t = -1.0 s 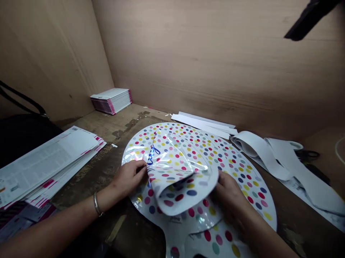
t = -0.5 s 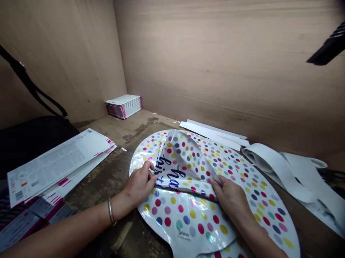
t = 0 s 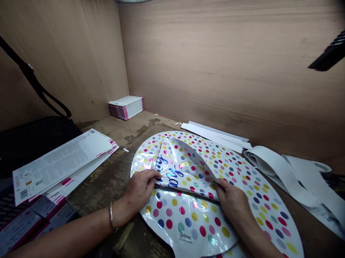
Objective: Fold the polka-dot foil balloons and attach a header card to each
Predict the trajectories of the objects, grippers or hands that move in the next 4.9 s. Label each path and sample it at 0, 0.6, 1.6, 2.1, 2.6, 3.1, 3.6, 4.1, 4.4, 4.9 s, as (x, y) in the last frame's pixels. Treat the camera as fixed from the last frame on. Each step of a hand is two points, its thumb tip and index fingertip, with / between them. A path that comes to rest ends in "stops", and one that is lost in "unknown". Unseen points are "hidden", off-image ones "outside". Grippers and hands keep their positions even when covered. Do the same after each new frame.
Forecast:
polka-dot foil balloon: (184, 169) (182, 169) (187, 170) (182, 168) (188, 170) (202, 171) (193, 194) (190, 185) (190, 185) (198, 189)
left hand: (154, 178)/(161, 178) (156, 167)/(159, 160) (185, 188)/(184, 167) (155, 177)/(160, 163) (173, 152)/(170, 151) (181, 162)/(183, 159) (160, 189)/(164, 191) (164, 177)/(163, 174) (165, 177)/(172, 172) (192, 188)/(193, 170)
right hand: (217, 183)/(212, 181) (209, 180)/(211, 185) (193, 186)/(190, 172) (191, 186)/(190, 171) (192, 188)/(192, 172) (236, 179)/(229, 172) (223, 220)/(210, 213) (213, 194)/(216, 206) (214, 193)/(215, 200) (216, 191)/(216, 196)

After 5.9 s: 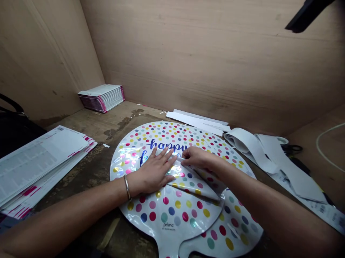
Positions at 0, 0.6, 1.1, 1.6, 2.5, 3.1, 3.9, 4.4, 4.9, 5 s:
polka-dot foil balloon: (190, 179) (177, 199) (180, 175) (180, 173) (196, 206) (185, 217) (188, 195) (215, 191) (245, 186) (232, 191)
white printed header card sleeve: (35, 160) (35, 160) (35, 160) (35, 160) (35, 160) (35, 160) (35, 160) (14, 163) (172, 199) (178, 196)
left hand: (175, 180)/(179, 159) (161, 192)/(168, 195) (163, 183)/(162, 188) (166, 177)/(172, 174) (175, 184)/(178, 180) (162, 189)/(161, 185) (131, 175)/(131, 167) (28, 173)/(32, 178) (161, 223)/(171, 188) (162, 222)/(179, 171)
right hand: (183, 164)/(186, 163) (198, 209)/(179, 193) (193, 187)/(194, 194) (193, 180)/(190, 179) (236, 201)/(195, 178) (195, 204)/(191, 191) (194, 197)/(195, 174) unknown

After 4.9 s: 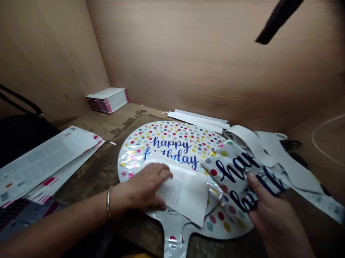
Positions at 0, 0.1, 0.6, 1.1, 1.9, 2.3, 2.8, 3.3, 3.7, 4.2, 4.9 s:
polka-dot foil balloon: (241, 176) (229, 180) (193, 185) (218, 178) (184, 181) (223, 188) (216, 191) (206, 194) hidden hidden hidden
white printed header card sleeve: (175, 186) (180, 185) (177, 194) (182, 186) (181, 201) (177, 179) (177, 181) (181, 186) (182, 183) (178, 176) (179, 175)
left hand: (165, 208)/(174, 178) (166, 207)/(181, 164) (172, 209)/(182, 166) (174, 209)/(180, 164) (175, 213)/(182, 166) (173, 202)/(182, 160) (173, 205)/(183, 162) (174, 213)/(189, 166) (170, 199)/(188, 185) (175, 196)/(178, 177) (172, 192)/(177, 173)
right hand: (245, 179)/(249, 169) (229, 172)/(227, 166) (201, 174)/(200, 173) (219, 173)/(217, 168) (190, 172)/(187, 167) (227, 179)/(226, 173) (219, 180)/(219, 184) (204, 185)/(212, 197) (202, 187)/(194, 177) (189, 194)/(183, 192) (178, 187)/(172, 184)

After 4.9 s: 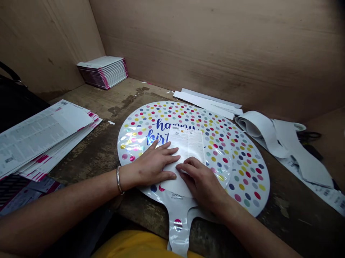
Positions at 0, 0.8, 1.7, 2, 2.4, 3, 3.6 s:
white printed header card sleeve: (184, 161) (184, 161) (185, 161) (182, 160) (182, 158) (183, 152) (186, 149)
thin adhesive backing strip: hidden (183, 174) hidden hidden outside stops
left hand: (176, 177)/(182, 158) (177, 178)/(183, 158) (176, 178)/(183, 158) (170, 176)/(179, 156) (171, 200)/(179, 167) (175, 173)/(172, 175) (172, 168)/(170, 140)

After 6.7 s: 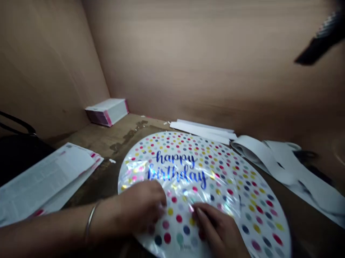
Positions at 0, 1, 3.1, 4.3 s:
polka-dot foil balloon: (178, 188) (180, 187) (188, 190) (184, 167)
left hand: (163, 207)/(167, 205) (179, 210)/(178, 221) (148, 193)/(158, 191) (144, 163)/(138, 168)
right hand: (199, 215)/(193, 212) outside outside/(194, 243) (228, 176)/(232, 186)

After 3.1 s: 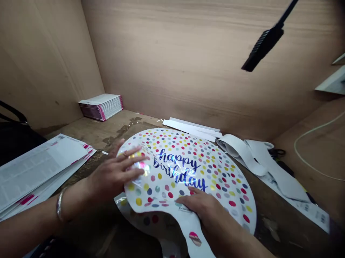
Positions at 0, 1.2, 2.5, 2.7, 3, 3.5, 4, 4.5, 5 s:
polka-dot foil balloon: (174, 173) (173, 158) (170, 164) (171, 166) (170, 163) (174, 164) (179, 184) (166, 205) (171, 188)
left hand: (139, 176)/(147, 173) (136, 153)/(130, 158) (178, 197)/(180, 176) (180, 198)/(182, 177) (142, 185)/(142, 166) (171, 181)/(176, 175) (168, 181)/(174, 181) (143, 200)/(152, 195) unknown
right hand: (183, 224)/(175, 214) (210, 165)/(213, 174) (205, 201)/(206, 182) (220, 191)/(221, 175) (195, 191)/(192, 175) (207, 186)/(196, 174) (193, 254)/(181, 201) (209, 207)/(194, 187) (200, 187)/(194, 184)

